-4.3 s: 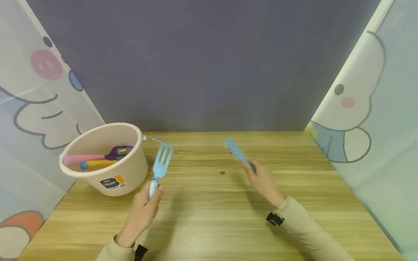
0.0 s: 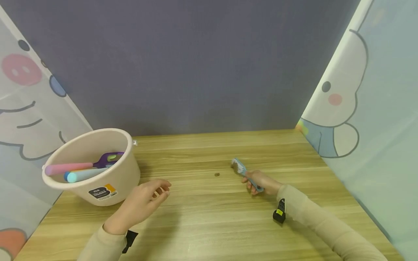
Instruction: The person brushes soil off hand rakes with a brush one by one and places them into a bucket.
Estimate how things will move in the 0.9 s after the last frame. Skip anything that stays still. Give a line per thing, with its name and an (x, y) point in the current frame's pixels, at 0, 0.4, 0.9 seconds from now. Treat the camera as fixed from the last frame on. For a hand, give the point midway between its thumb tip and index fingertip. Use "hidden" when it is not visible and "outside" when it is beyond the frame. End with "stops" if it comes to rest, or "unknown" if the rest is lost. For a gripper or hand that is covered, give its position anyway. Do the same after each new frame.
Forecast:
left hand: (167, 193) (172, 199) (171, 202)

